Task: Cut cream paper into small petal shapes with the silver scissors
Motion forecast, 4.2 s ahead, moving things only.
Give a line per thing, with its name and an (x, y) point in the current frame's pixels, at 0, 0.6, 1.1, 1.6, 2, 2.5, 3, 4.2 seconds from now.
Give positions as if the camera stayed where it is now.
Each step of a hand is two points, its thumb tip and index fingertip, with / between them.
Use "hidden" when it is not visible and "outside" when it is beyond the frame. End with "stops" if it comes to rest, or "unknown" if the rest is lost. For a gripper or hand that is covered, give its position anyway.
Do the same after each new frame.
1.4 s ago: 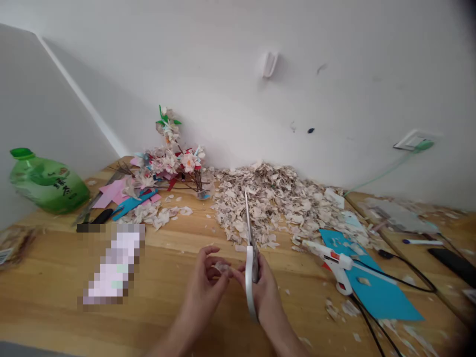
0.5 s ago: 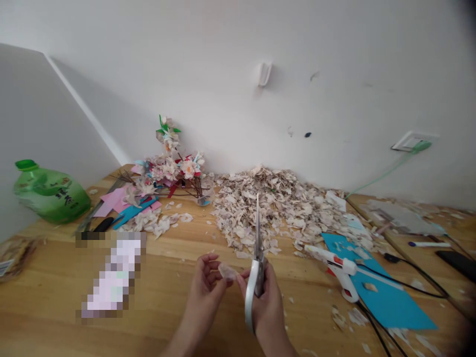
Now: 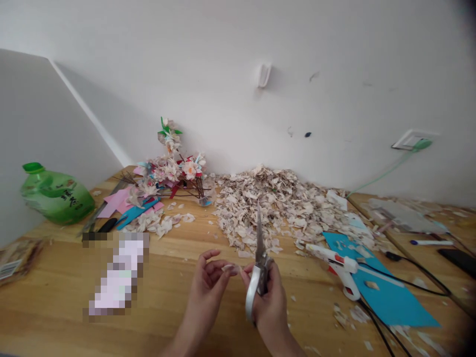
silver scissors: (252, 262) (244, 265) (253, 259) (255, 248) (255, 239) (248, 242) stops
small cream paper piece: (231, 269) (227, 292) (230, 276) (233, 264) (237, 266) (233, 276) (231, 276) (232, 271)
left hand: (232, 268)/(219, 254) (230, 289)/(231, 267) (228, 270)/(223, 270) (232, 260)/(223, 261) (238, 256)/(238, 257) (235, 269)/(233, 259) (235, 269)/(232, 258) (233, 261)/(226, 252)

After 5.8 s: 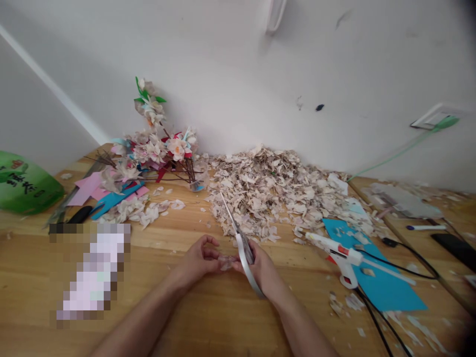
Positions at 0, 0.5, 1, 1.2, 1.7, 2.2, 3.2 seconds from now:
small cream paper piece: (226, 263) (226, 262) (227, 264) (226, 266) (226, 259) (227, 251) (225, 247)
left hand: (229, 265)/(217, 246) (230, 263)/(217, 247) (231, 264)/(223, 243) (228, 264)/(223, 244) (232, 261)/(220, 240) (231, 255)/(218, 235) (233, 248)/(217, 234)
right hand: (229, 264)/(238, 247) (231, 264)/(238, 251) (231, 265)/(237, 250) (230, 264)/(237, 251) (231, 259)/(241, 250) stops

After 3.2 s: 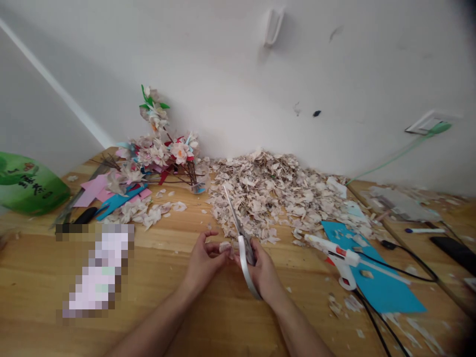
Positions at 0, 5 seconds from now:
small cream paper piece: (225, 248) (220, 207)
left hand: (233, 248)/(218, 235) (224, 208)/(219, 185)
right hand: (231, 256)/(237, 245) (246, 250)/(244, 257)

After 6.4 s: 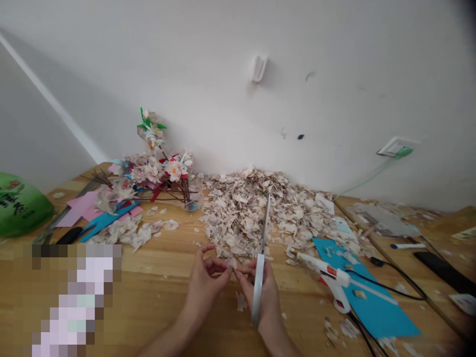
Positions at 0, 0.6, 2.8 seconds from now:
small cream paper piece: (232, 263) (231, 264) (218, 221)
left hand: (233, 267)/(216, 248) (230, 265)/(213, 249) (217, 221)/(201, 213)

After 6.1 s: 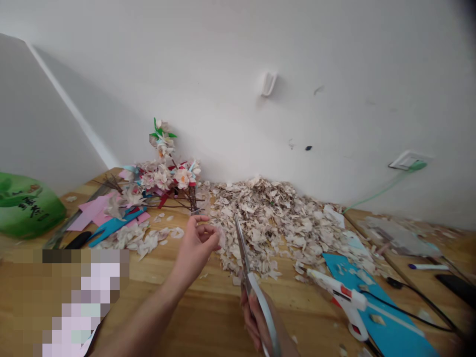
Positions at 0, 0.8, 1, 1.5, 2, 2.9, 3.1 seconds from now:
silver scissors: hidden (268, 272) (269, 266) (273, 262) (270, 259) (264, 255) (267, 258)
left hand: (223, 231)/(209, 221) (164, 229)/(160, 213) (179, 239)/(180, 223) (219, 279)/(233, 251) (220, 283)/(233, 255) (234, 291)/(245, 271) (236, 283)/(236, 261)

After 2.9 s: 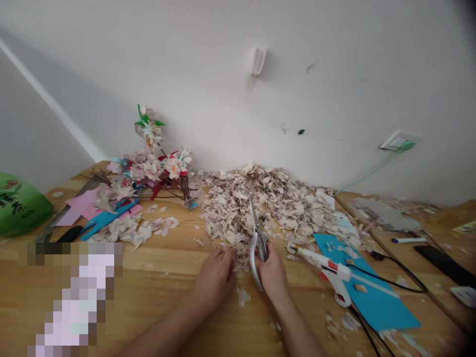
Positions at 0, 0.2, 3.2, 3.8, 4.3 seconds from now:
silver scissors: (257, 238) (259, 240) hidden (238, 262) hidden
small cream paper piece: (238, 262) (237, 259) (219, 216) stops
left hand: (228, 273)/(239, 254) (229, 266)/(229, 245) (219, 218)/(207, 213) stops

